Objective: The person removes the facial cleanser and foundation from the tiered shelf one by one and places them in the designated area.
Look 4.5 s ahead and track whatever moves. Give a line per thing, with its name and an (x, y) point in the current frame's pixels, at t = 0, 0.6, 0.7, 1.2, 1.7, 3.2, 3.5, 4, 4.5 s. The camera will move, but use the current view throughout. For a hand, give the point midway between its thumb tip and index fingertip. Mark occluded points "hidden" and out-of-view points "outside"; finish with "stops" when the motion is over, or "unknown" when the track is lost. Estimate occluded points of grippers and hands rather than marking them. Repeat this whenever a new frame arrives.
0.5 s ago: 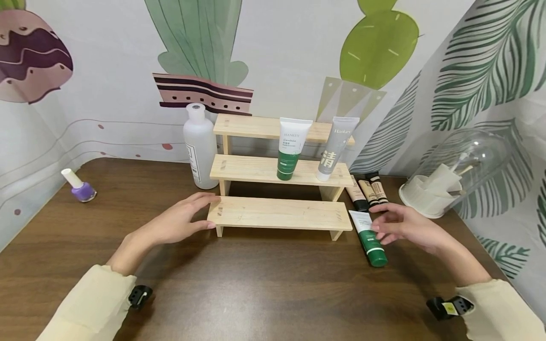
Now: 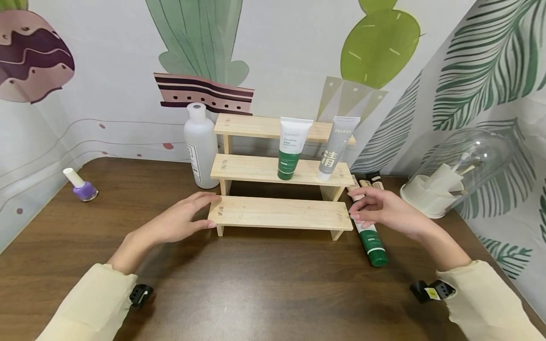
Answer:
green and white cleanser tube: (291, 149) (291, 149) (291, 149) (291, 149) (291, 149) (317, 179) (333, 190) (366, 205) (393, 217)
right hand: (352, 206) (318, 190) (315, 187) (301, 171) (294, 163) (317, 191) (334, 202) (369, 216) (398, 226)

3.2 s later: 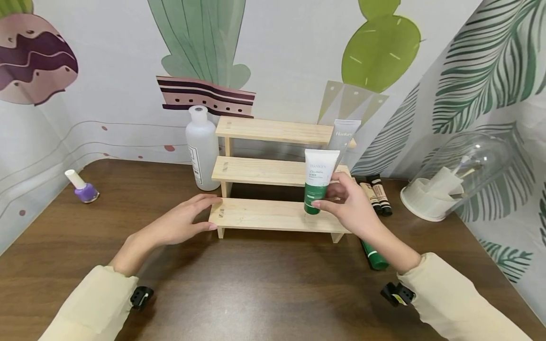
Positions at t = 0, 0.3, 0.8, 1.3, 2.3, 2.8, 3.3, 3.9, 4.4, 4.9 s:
green and white cleanser tube: (317, 181) (333, 192) (366, 207) (393, 219) (393, 242) stops
right hand: (318, 193) (334, 204) (370, 218) (399, 228) (401, 249) (398, 247) (398, 246) (403, 244) (405, 245) (406, 231)

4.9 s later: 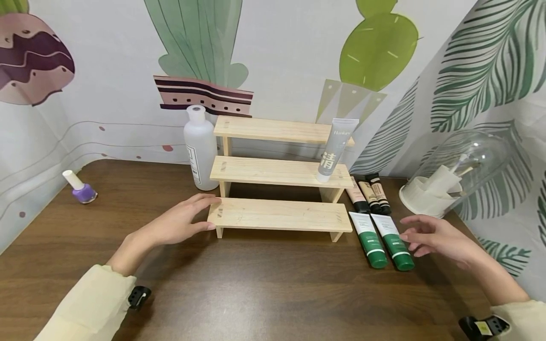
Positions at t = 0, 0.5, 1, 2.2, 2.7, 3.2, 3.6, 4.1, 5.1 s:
gray cleanser tube with white cap: (335, 150) (335, 150) (335, 150) (336, 150) (337, 151) (348, 155) (360, 158) (368, 176) (414, 221)
right hand: (405, 230) (381, 206) (356, 187) (330, 165) (331, 165) (342, 170) (355, 172) (370, 188) (421, 233)

